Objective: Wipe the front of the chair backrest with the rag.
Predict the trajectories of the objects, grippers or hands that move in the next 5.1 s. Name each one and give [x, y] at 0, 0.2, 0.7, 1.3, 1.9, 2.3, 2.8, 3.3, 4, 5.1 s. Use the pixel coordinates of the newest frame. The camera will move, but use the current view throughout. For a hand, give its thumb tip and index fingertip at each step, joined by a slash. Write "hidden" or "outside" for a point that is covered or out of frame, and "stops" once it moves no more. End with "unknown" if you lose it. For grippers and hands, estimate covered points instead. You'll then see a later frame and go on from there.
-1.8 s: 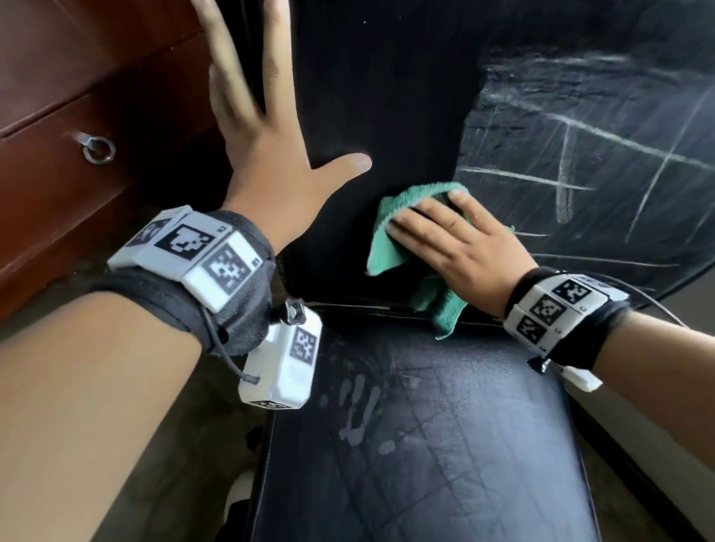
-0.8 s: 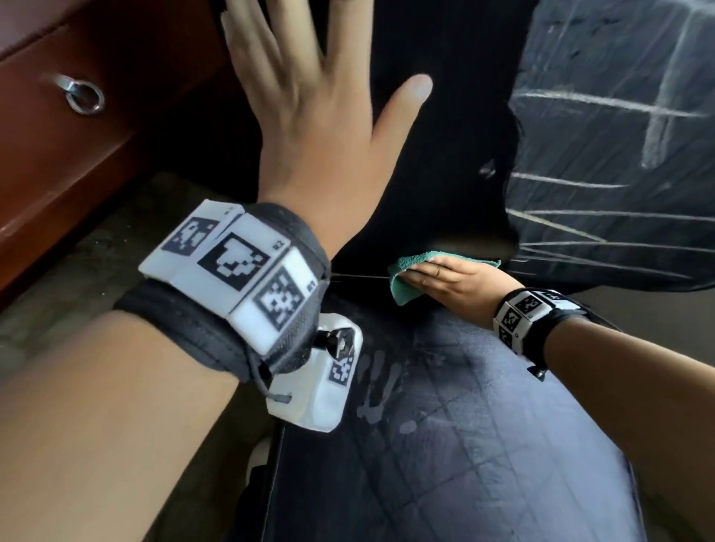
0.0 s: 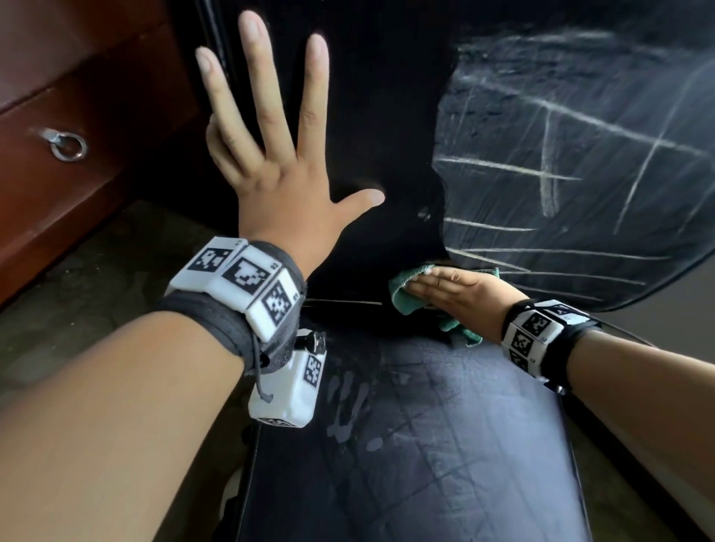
green rag: [430, 296] [437, 284] [457, 224] [511, 19] [458, 174] [442, 245] [436, 286] [451, 298] [506, 263] [567, 99]
left hand: [395, 185]/[305, 47] [397, 185]/[305, 46] [391, 193]/[309, 46] [383, 183]/[308, 47] [387, 180]/[310, 53] [386, 178]/[309, 51] [382, 180]/[315, 60] [387, 180]/[309, 51] [415, 245]/[436, 104] [352, 4]/outside
right hand: [447, 308]/[403, 307] [471, 289]/[425, 281] [471, 211]/[419, 186] outside [440, 182]/[427, 122] [447, 252]/[425, 215] [460, 292]/[430, 268] [491, 312]/[448, 285] [536, 245]/[492, 230] [595, 90]/[564, 5]

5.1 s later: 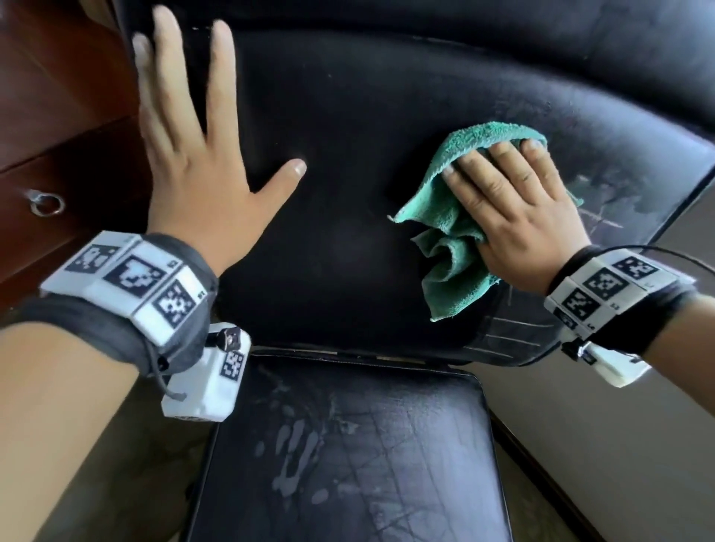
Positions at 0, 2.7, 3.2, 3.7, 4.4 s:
green rag: [460, 212] hidden [592, 402] [601, 306] [568, 225]

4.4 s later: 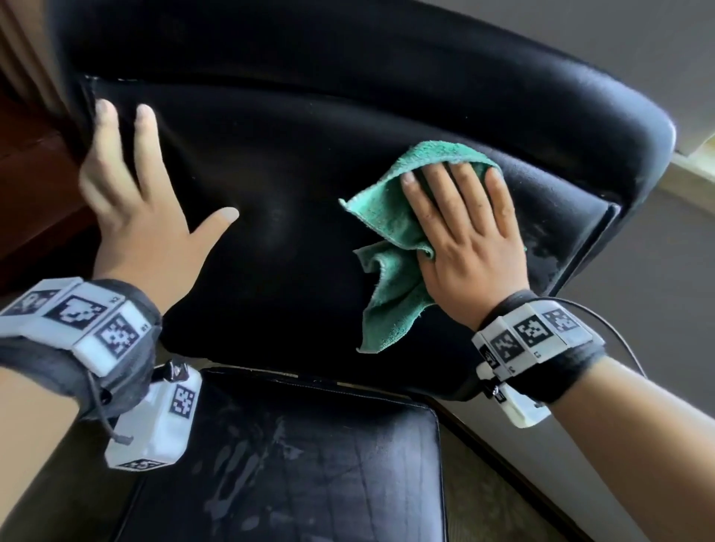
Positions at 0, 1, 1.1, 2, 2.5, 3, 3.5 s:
green rag: [404, 235] [419, 240] [409, 236] [385, 221] [442, 237] [419, 306] [541, 143]
left hand: [233, 205]/[139, 114] [241, 194]/[153, 61] [240, 181]/[159, 44] [208, 156]/outside [206, 156]/outside [202, 155]/outside [218, 151]/outside
right hand: [430, 233]/[419, 170] [438, 242]/[436, 172] [430, 240]/[426, 169] [402, 216]/[402, 152] [451, 213]/[515, 172] [433, 288]/[470, 271] [492, 156]/[532, 113]

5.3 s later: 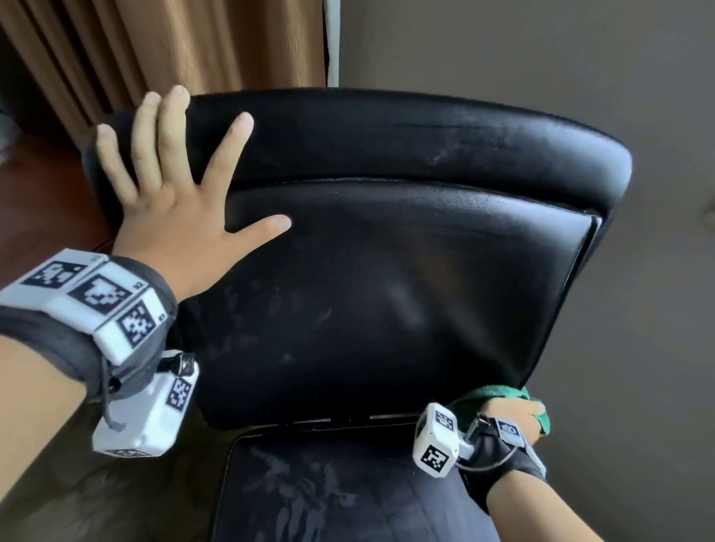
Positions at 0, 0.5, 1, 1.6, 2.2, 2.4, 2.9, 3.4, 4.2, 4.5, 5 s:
green rag: hidden hidden [449, 419] [424, 243] [257, 302] [270, 362] [247, 238] [473, 184] [527, 279] [487, 327] [488, 349]

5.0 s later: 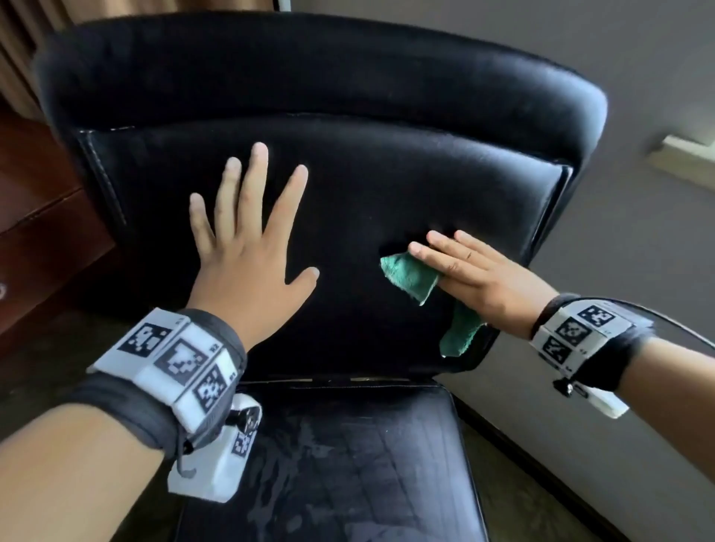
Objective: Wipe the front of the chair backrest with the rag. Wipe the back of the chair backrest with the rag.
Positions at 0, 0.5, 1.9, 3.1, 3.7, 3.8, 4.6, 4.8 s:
green rag: [436, 293] [477, 302] [365, 497] outside hidden hidden hidden hidden
black leather swivel chair: [330, 307] [330, 307] [330, 307] [334, 339] [401, 380] [408, 380] [536, 536] outside
left hand: [315, 266]/[298, 163] [341, 302]/[344, 218] [367, 433]/[385, 377] [511, 482]/[499, 534] unknown
right hand: [443, 283]/[417, 269] [478, 307]/[460, 297] [426, 402]/[401, 373] [584, 126]/[572, 106] outside outside unknown

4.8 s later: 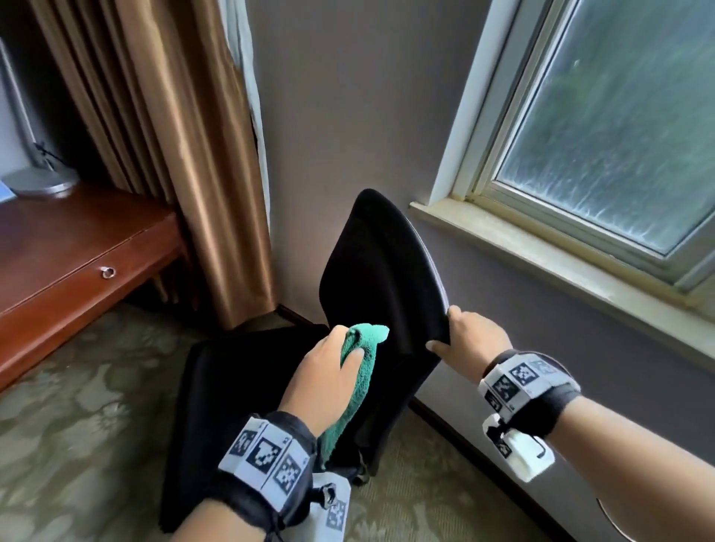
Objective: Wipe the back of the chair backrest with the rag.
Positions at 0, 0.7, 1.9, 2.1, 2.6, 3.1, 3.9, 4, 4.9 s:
green rag: [357, 374] [372, 390] [63, 468] [52, 486] [104, 512] outside outside outside outside
black leather swivel chair: [341, 363] [341, 392] [225, 505] [226, 514] [259, 503] [265, 482] stops
left hand: [359, 343]/[358, 344] [405, 413]/[375, 383] [51, 481]/[54, 463] [42, 483]/[44, 473] [95, 492]/[95, 475] outside outside outside outside
right hand: [429, 337]/[451, 326] [439, 332]/[442, 334] [282, 438]/[268, 406] [293, 440]/[269, 400] [349, 450]/[314, 382] outside outside outside outside

